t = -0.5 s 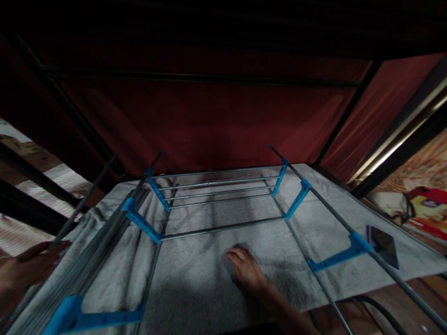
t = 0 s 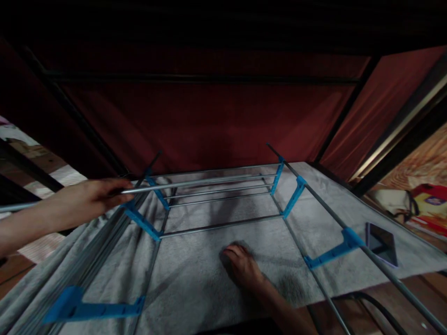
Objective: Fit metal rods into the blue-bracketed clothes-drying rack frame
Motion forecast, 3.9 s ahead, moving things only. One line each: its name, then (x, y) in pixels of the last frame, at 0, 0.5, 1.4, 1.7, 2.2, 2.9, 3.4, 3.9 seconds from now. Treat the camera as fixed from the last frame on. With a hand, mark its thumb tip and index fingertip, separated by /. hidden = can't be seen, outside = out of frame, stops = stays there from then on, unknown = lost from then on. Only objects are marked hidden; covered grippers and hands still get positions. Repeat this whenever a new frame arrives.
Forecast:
long silver metal rod: hidden (195, 196) (222, 214) (219, 229) (208, 232) (213, 227) (215, 230) (216, 230)

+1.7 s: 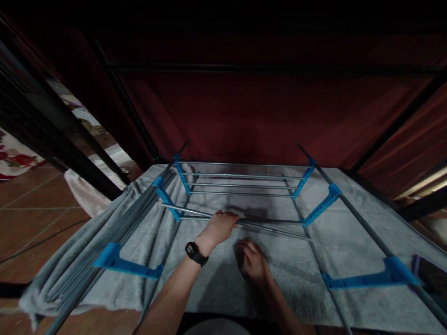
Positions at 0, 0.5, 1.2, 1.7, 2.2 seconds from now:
long silver metal rod: (234, 221) (223, 222) (229, 219) (230, 222) (231, 222)
left hand: (235, 225)/(237, 225) (225, 226)/(229, 221) (234, 220)/(237, 216) (237, 224)/(240, 219) (237, 224)/(240, 220)

